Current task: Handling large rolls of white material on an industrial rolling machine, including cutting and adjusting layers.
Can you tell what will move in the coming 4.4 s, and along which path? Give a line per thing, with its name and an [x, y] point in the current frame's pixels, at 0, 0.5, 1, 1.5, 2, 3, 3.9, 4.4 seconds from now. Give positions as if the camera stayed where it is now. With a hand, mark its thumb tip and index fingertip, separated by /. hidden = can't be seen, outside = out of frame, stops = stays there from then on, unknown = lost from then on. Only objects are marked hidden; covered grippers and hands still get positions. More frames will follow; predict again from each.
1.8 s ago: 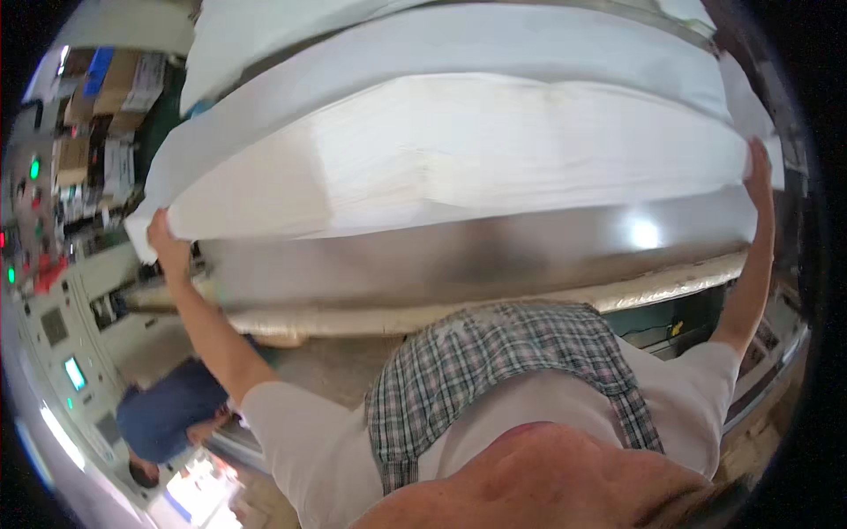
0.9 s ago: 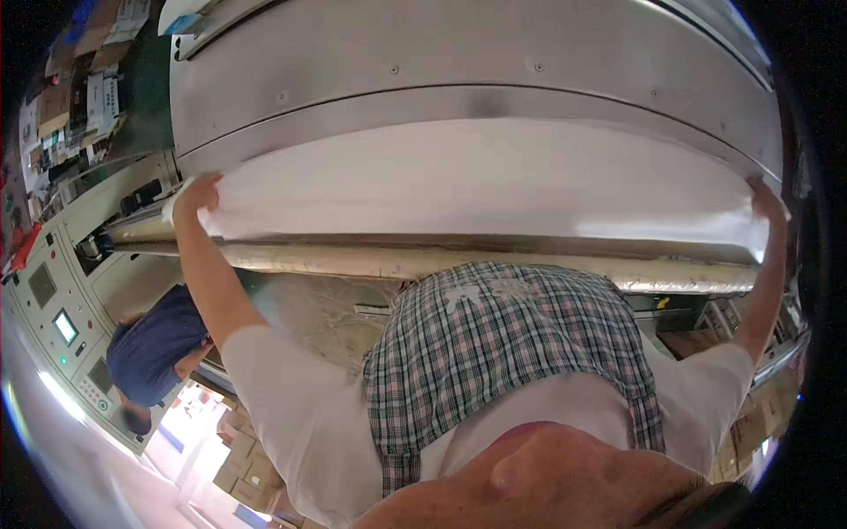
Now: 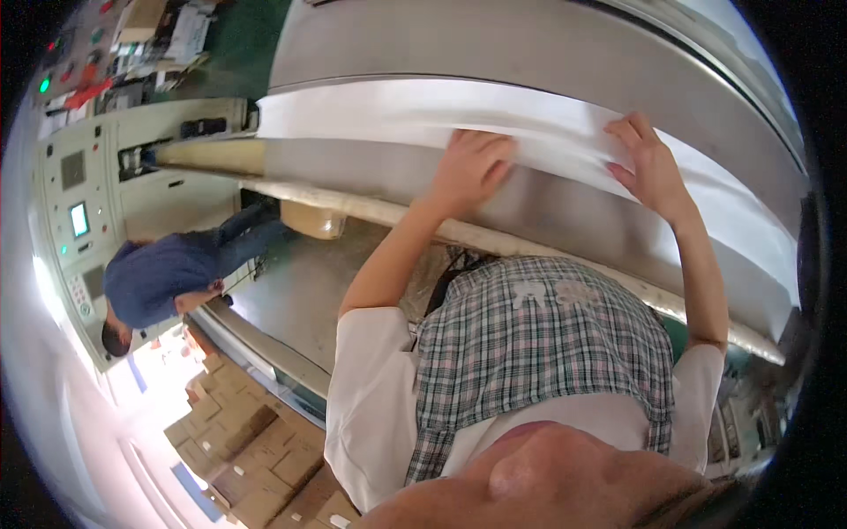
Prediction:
long stack of white paper: [556, 132] [559, 135] [478, 142] [393, 201] [379, 205] [381, 191] [327, 101] [65, 290]
left hand: [504, 167]/[512, 148] [305, 131]/[295, 119] [390, 123]/[381, 130] [225, 353]/[225, 357] [213, 316]/[205, 316] [241, 247]/[231, 247] [427, 141]/[428, 121] [509, 216]/[513, 204]
right hand: [619, 167]/[616, 134] [611, 175]/[603, 159] [505, 154]/[488, 138] [478, 128]/[453, 108] [548, 91]/[529, 65] [596, 79]/[590, 70] [564, 184]/[558, 167] [637, 170]/[634, 169]

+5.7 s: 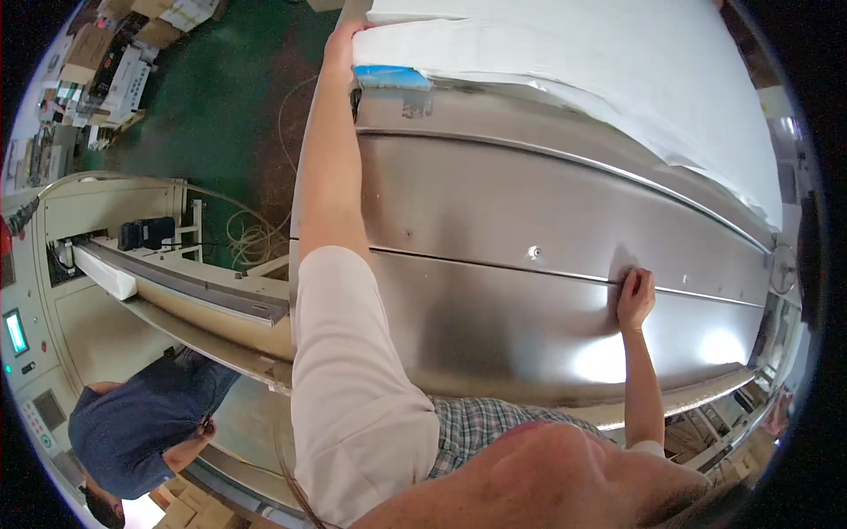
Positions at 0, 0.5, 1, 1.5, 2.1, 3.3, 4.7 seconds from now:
long stack of white paper: [609, 90] [576, 87] [546, 107] [610, 133] [633, 136] [632, 284] [622, 265]
left hand: [358, 23]/[371, 24] [484, 98]/[469, 58] [419, 117]/[416, 70] [388, 137]/[384, 82] [337, 134]/[341, 97] [340, 289]/[329, 254] [587, 287]/[592, 273]
right hand: [635, 274]/[636, 275] [600, 249]/[601, 250] [438, 76]/[443, 71] [630, 147]/[626, 117] [708, 182]/[706, 157] [720, 277]/[723, 261] [680, 218]/[674, 218]

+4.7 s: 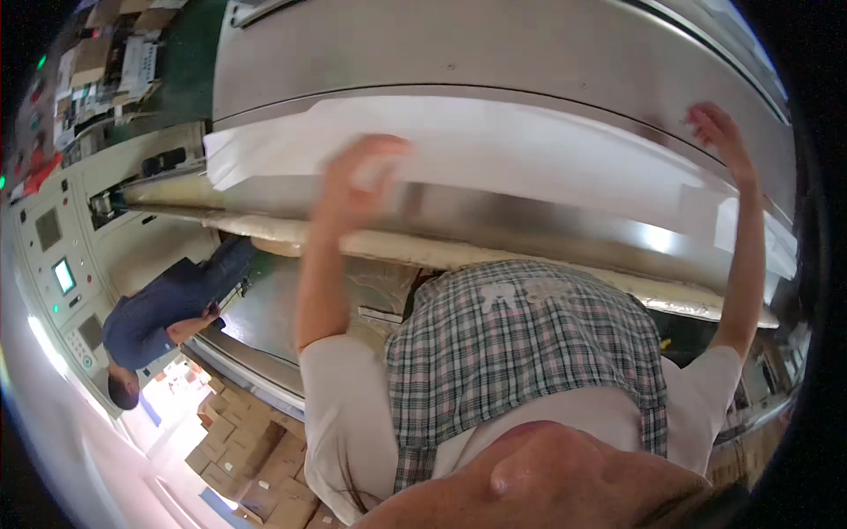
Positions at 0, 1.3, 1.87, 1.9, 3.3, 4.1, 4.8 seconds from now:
long stack of white paper: [496, 143] [377, 141] [367, 133] [363, 128] [603, 182] [628, 188] [374, 199]
left hand: [393, 162]/[403, 145] [217, 121]/[226, 115] [246, 132]/[250, 105] [258, 134]/[267, 104] [297, 141]/[292, 133] [339, 147]/[323, 137] [332, 190]/[306, 166]
right hand: [717, 132]/[710, 131] [307, 165]/[292, 159] [260, 182]/[242, 184] [262, 183]/[243, 184] [751, 239]/[756, 225] [787, 211]/[790, 206] [720, 227]/[709, 207]

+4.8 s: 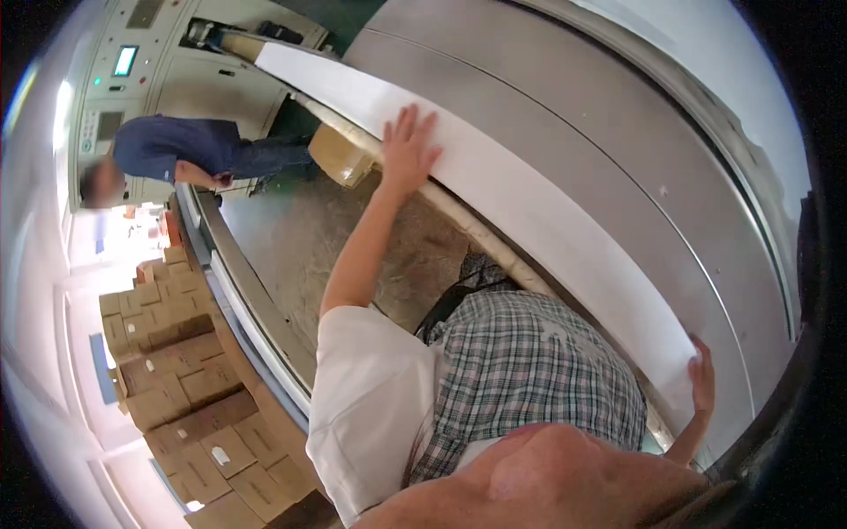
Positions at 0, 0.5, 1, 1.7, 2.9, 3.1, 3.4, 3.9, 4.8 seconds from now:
long stack of white paper: [483, 172] [339, 98] outside outside outside outside hidden hidden hidden
long stack of white paper: hidden hidden hidden [629, 8] [677, 48] [692, 56] [714, 85] [728, 101] [685, 83]
left hand: [434, 150]/[429, 118] [500, 244]/[519, 213] [438, 7]/[442, 6] outside outside outside outside outside outside
right hand: [696, 357]/[694, 341] [576, 256]/[574, 228] [594, 250]/[606, 250] [579, 266]/[601, 270] [627, 3]/[648, 5] [721, 83]/[735, 77] unknown

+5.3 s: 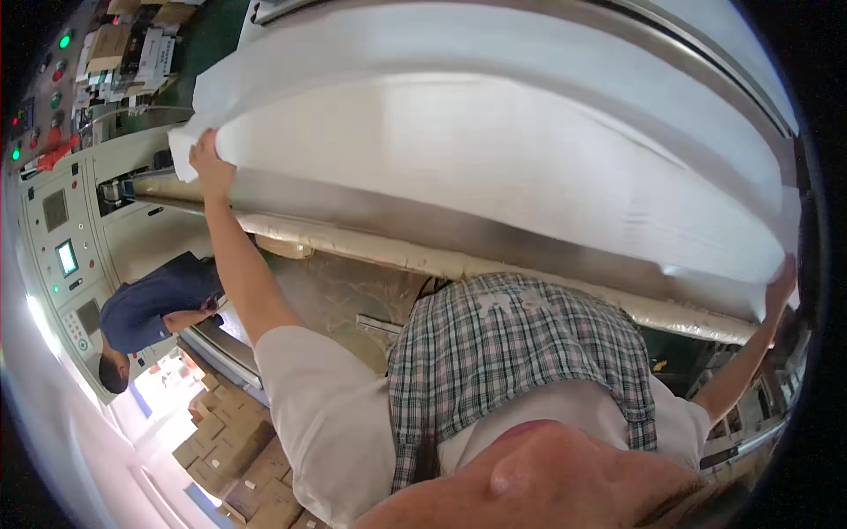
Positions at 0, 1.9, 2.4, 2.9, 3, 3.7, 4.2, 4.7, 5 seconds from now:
long stack of white paper: [490, 148] [524, 210] [579, 235] [635, 238] [558, 180] [584, 224] [330, 228] [173, 250] [106, 258]
left hand: [226, 150]/[213, 128] [233, 162]/[214, 163] [257, 169]/[249, 164] [282, 168]/[279, 159] [294, 164]/[287, 155] [280, 172]/[269, 163] [313, 212]/[295, 191] [372, 261]/[379, 242] [101, 145]/[94, 150]
right hand: [781, 265]/[788, 249] [706, 268]/[697, 260] [756, 261]/[764, 274] [777, 261]/[781, 263] [782, 267]/[785, 270] [748, 231]/[750, 222] [606, 229]/[606, 204] [420, 200]/[420, 183] [546, 132]/[559, 118]

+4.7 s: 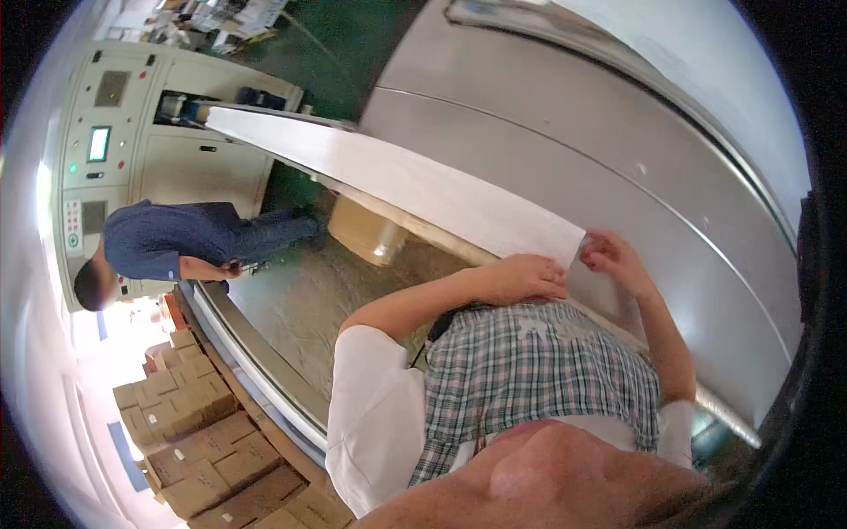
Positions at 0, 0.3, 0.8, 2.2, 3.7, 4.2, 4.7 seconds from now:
long stack of white paper: [357, 159] [218, 102] [218, 102] [218, 102] hidden hidden hidden
red air blow gun: outside outside outside [638, 190] [592, 9] [687, 65] [704, 176]
left hand: [545, 296]/[565, 279] outside outside [633, 194]/[639, 183] [607, 24]/[600, 26] [692, 76]/[685, 73] [695, 197]/[691, 177]
right hand: [597, 253]/[594, 238] [683, 234]/[694, 226] [693, 248]/[707, 244] [690, 240]/[711, 247] [641, 98]/[674, 100] [640, 98]/[673, 100] [644, 123]/[668, 109]

